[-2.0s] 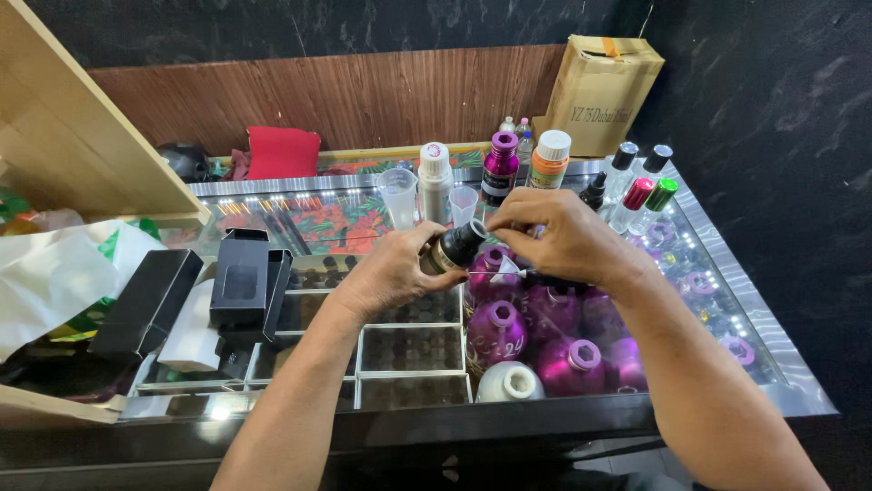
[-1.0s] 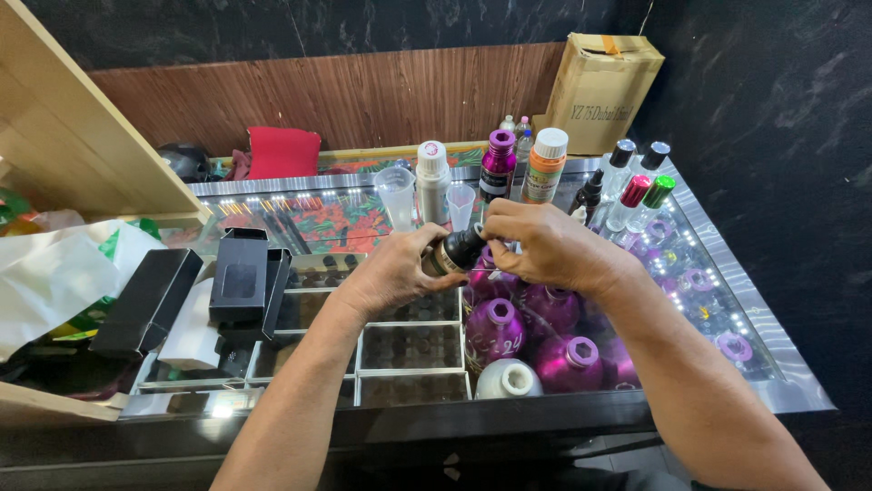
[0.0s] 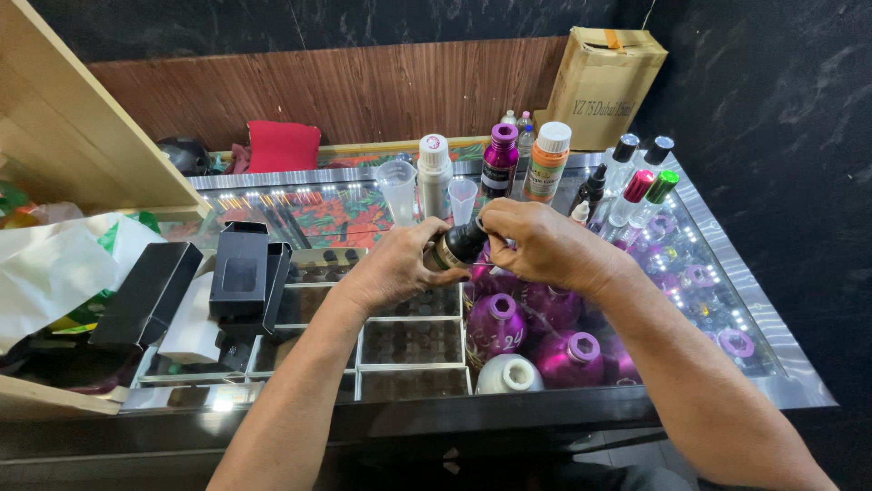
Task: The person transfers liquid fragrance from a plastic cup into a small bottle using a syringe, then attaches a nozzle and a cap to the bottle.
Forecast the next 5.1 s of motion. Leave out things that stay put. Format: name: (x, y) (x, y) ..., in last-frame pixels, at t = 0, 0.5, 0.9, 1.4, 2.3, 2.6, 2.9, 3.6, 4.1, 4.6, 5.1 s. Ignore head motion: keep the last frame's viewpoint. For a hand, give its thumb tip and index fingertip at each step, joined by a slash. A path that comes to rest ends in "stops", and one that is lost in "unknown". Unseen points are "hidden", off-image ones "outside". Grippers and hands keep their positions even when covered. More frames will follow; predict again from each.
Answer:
small black bottle with gold label: (454, 248) (455, 248) (454, 249) (456, 248) (445, 244) (442, 244) (441, 243) (429, 243) stops
clear plastic syringe with needle: hidden hidden hidden hidden (539, 247) (539, 247) (539, 247) (536, 244) (557, 223) (581, 197) (552, 213)
small translucent bottle plug: (481, 224) (482, 225) hidden hidden hidden hidden (514, 207) stops
left hand: (464, 278)/(448, 238) (464, 279)/(451, 239) (463, 280)/(449, 239) (466, 277)/(450, 238) (458, 276)/(443, 238) (455, 274)/(442, 238) (452, 275)/(440, 237) (439, 274)/(425, 243) (431, 272)/(417, 242) (430, 272)/(414, 247) (431, 278)/(421, 249)
right hand: (489, 237)/(495, 244) (496, 236)/(495, 244) (491, 235)/(489, 240) (489, 230)/(496, 241) (523, 205)/(528, 208) (517, 211)/(520, 210) (533, 202)/(535, 202) (542, 250)/(533, 241) (566, 234)/(562, 226) (594, 199)/(568, 193) (563, 213)/(533, 202)

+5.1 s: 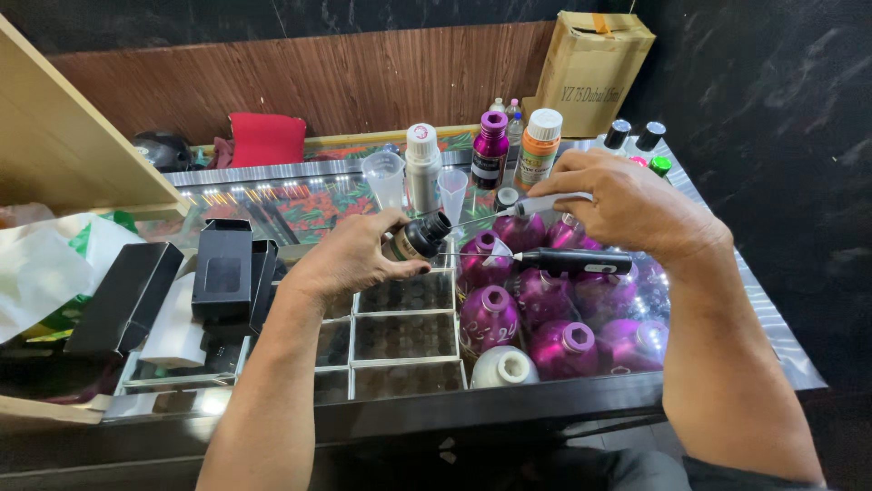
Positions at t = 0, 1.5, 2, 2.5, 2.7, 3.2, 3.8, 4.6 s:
small black bottle with gold label: (420, 237) (431, 238) (437, 238) (437, 238) (438, 239) (439, 240) (438, 239) (444, 242)
clear plastic syringe with needle: (548, 202) (499, 198) (493, 199) (492, 200) (493, 192) (488, 192) (499, 187) (494, 200)
left hand: (425, 271)/(413, 242) (441, 269)/(429, 235) (445, 272)/(432, 237) (449, 271)/(434, 235) (450, 273)/(435, 238) (451, 273)/(436, 238) (451, 272)/(436, 238) (455, 277)/(442, 242)
right hand: (558, 201)/(528, 191) (535, 160)/(531, 160) (523, 151)/(511, 150) (531, 140)/(513, 139) (527, 137)/(507, 137) (533, 128)/(517, 123) (544, 128)/(531, 115) (557, 120)/(551, 104)

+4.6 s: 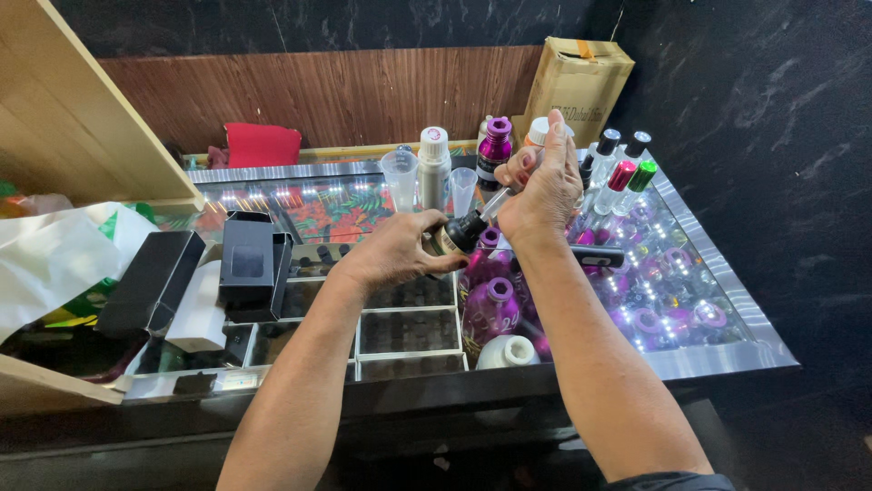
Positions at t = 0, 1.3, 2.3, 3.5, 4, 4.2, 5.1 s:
small black bottle with gold label: (456, 235) (432, 218) (439, 223) (450, 226) (469, 233) stops
clear plastic syringe with needle: (504, 195) (576, 162) (591, 162) (607, 151) (608, 151) (603, 149) (574, 149)
left hand: (468, 265)/(454, 235) (443, 251)/(432, 212) (450, 250)/(432, 218) (468, 251)/(443, 218) (450, 206)/(433, 215) (447, 221)/(439, 205) (460, 218)/(471, 199)
right hand: (561, 125)/(555, 111) (614, 137)/(647, 130) (638, 136)/(666, 134) (653, 132)/(694, 125) (650, 131)/(694, 124) (642, 131)/(691, 118) (605, 134)/(668, 110)

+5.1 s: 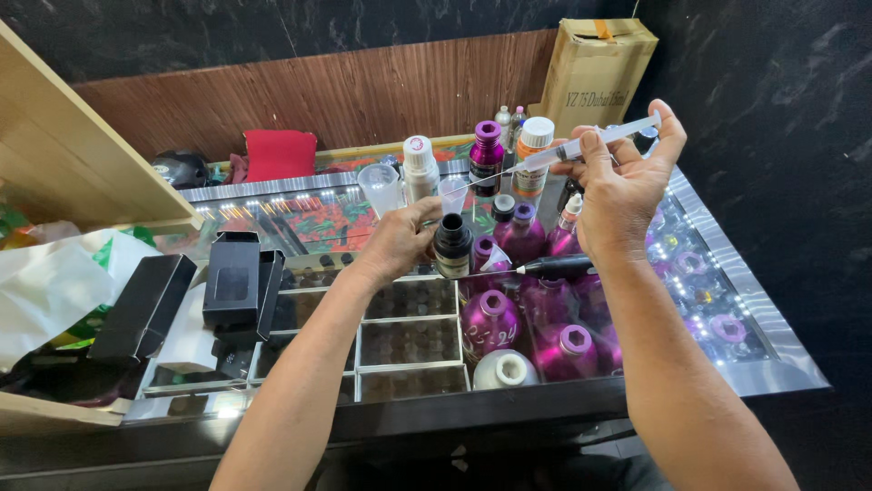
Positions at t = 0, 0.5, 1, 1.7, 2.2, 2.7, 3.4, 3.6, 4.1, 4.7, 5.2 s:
clear plastic syringe with needle: (561, 153) (572, 151) (563, 153) (551, 159) (547, 159) (534, 166) (533, 167) (532, 166) (534, 166) (531, 168) (550, 156)
left hand: (447, 229)/(458, 208) (446, 223)/(449, 201) (441, 228)/(437, 196) (440, 227)/(438, 198) stops
right hand: (593, 135)/(664, 105) (601, 130)/(673, 101) (591, 134)/(646, 107) (580, 137)/(632, 111) (574, 137)/(623, 112) (560, 144)/(604, 120) (558, 146)/(595, 121) (559, 145)/(592, 121) (559, 144)/(585, 126) (558, 144)/(573, 132) (586, 131)/(599, 122)

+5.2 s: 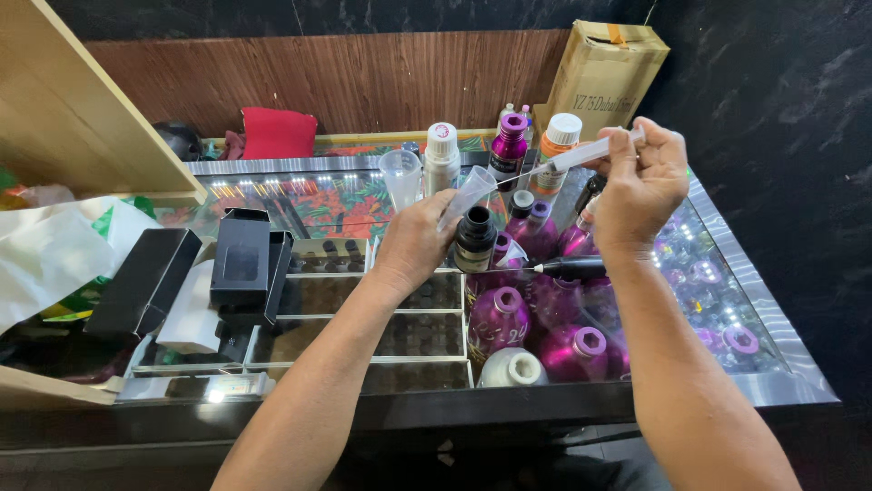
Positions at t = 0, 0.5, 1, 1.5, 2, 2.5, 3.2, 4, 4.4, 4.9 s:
clear plastic syringe with needle: (580, 154) (601, 173) (563, 219) (546, 240) (538, 242) (538, 242) (538, 242) (538, 242) (538, 242) hidden
small clear plastic measuring cup: (470, 192) (457, 189) (450, 190) stops
small translucent bottle plug: (523, 198) (523, 198) (523, 198) (523, 198) (523, 198) (520, 196) (492, 197) stops
left hand: (462, 221)/(460, 196) (463, 219)/(448, 200) (458, 221)/(443, 206) (454, 226)/(438, 219) (441, 237)/(438, 231) (467, 279)/(454, 224) (485, 259)/(467, 224) (488, 260)/(468, 228) (491, 259)/(469, 225) (493, 255)/(471, 221)
right hand: (624, 131)/(639, 122) (631, 150)/(642, 133) (582, 215)/(566, 201) (559, 243)/(556, 238) (541, 223)/(548, 227) (525, 209)/(527, 205) (493, 201)/(487, 191) (475, 217)/(473, 217) (534, 176)/(527, 173) (514, 206)/(516, 191)

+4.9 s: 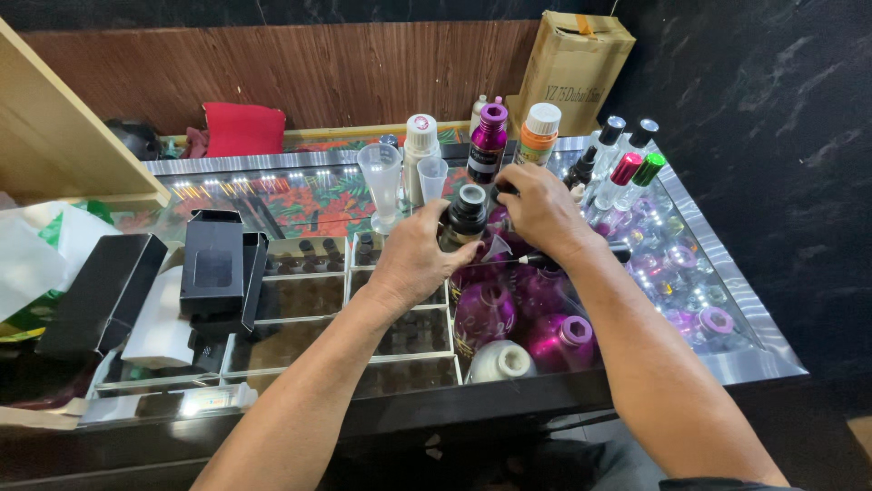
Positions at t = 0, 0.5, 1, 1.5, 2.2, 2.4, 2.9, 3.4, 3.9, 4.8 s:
small black bottle with gold label: (462, 221) (463, 224) (462, 226) (460, 225) (457, 226) (461, 225) (493, 181) (464, 173) (458, 165) (458, 165)
black screw cap: (504, 188) (482, 192) (474, 197) (469, 196) (470, 201) (472, 203) (507, 151) (470, 144) (461, 136) (461, 136)
left hand: (480, 248)/(455, 215) (480, 250)/(457, 216) (478, 251)/(458, 218) (481, 248)/(456, 222) (479, 247)/(456, 224) (478, 247)/(456, 218) (477, 259)/(453, 219) (464, 250)/(441, 244) (432, 258)/(417, 228) (421, 250)/(423, 216)
right hand: (496, 198)/(498, 182) (487, 195)/(470, 179) (458, 207)/(460, 179) (488, 189)/(475, 142) (471, 220)/(454, 179) (467, 230)/(454, 176) (488, 192)/(493, 126) (458, 181)/(465, 129) (476, 193)/(476, 140) (482, 221)/(455, 201)

